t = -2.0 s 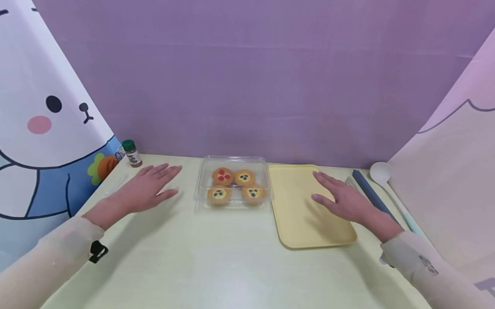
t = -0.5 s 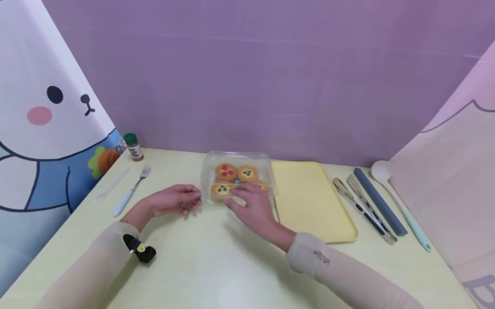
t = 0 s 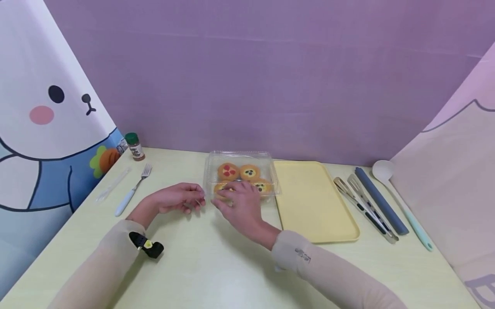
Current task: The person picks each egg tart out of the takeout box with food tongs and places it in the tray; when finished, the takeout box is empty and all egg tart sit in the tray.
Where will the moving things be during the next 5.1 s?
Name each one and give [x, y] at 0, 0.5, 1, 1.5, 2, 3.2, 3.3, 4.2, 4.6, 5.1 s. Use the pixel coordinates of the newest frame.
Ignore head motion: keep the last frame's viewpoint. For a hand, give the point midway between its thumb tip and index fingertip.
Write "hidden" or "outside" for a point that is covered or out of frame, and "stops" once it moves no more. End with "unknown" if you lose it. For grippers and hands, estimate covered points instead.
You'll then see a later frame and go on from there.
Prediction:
clear plastic takeout box: [241, 177] [241, 177] [240, 176] [240, 175] [240, 175] [243, 173] [243, 172] [243, 169] [244, 166] [245, 163]
right hand: [212, 198] [207, 200] [207, 198] [206, 196] [208, 188] [209, 143] [210, 139] [209, 127] [212, 122] [227, 121]

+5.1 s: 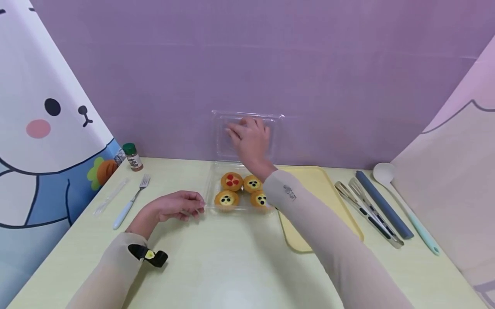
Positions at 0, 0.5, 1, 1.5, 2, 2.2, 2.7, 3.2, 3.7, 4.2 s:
right hand: [225, 127] [255, 134] [278, 145] [276, 155] [274, 154] [272, 153] [276, 153] [294, 166] [325, 183] [359, 196]

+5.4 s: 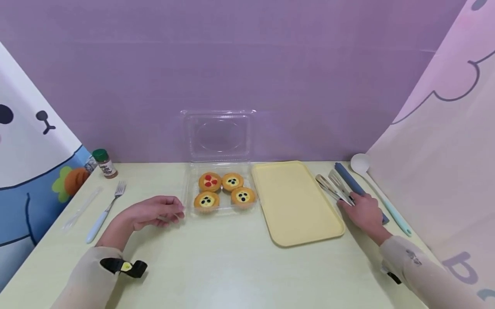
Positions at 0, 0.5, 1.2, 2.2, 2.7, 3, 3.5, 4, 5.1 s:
metal food tongs: [346, 198] [346, 198] [348, 185] [290, 180] [268, 181] [258, 178] [242, 179] [237, 180] [234, 180]
right hand: [343, 198] [344, 200] [343, 183] [289, 180] [268, 181] [259, 178] [241, 180] [236, 180] [232, 181]

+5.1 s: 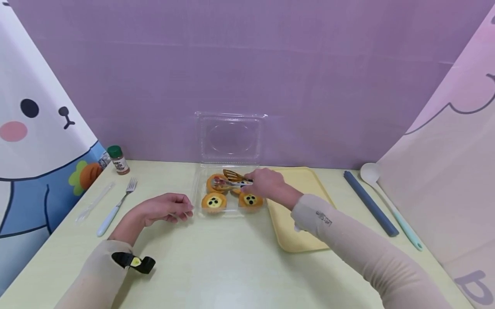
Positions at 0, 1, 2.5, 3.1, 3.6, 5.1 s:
metal food tongs: [244, 182] [240, 183] [231, 183] [234, 180] [239, 178] [275, 171]
egg tart with red topping: [217, 184] [217, 183] [210, 182] [212, 178] [216, 174] [251, 160]
right hand: [241, 184] [238, 184] [231, 186] [234, 183] [240, 179] [277, 174]

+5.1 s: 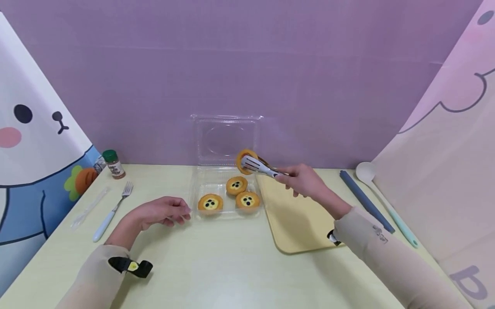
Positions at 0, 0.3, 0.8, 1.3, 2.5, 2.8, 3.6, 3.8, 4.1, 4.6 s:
metal food tongs: [272, 172] [282, 174] [294, 176] [303, 181] [295, 190] [295, 189] [298, 186] [298, 185] stops
egg tart with red topping: [247, 161] [257, 162] [270, 164] [280, 170] [274, 181] [273, 180] [276, 180] stops
right hand: [273, 175] [284, 175] [296, 179] [304, 184] [296, 192] [296, 191] [299, 188] [300, 186] [302, 186] [304, 185]

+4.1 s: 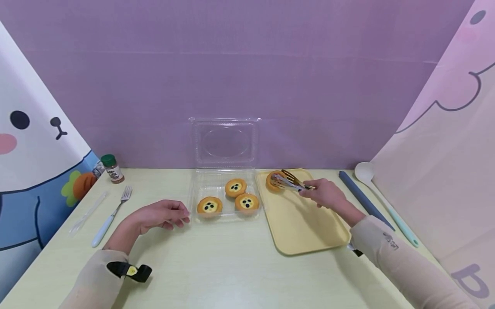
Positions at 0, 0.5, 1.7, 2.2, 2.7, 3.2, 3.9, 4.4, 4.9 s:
metal food tongs: [299, 186] [300, 185] [297, 186] [299, 184] [299, 182] [289, 177] [263, 183] stops
right hand: [301, 187] [303, 186] [299, 187] [300, 186] [301, 183] [289, 178] [263, 184] [260, 185] [259, 186]

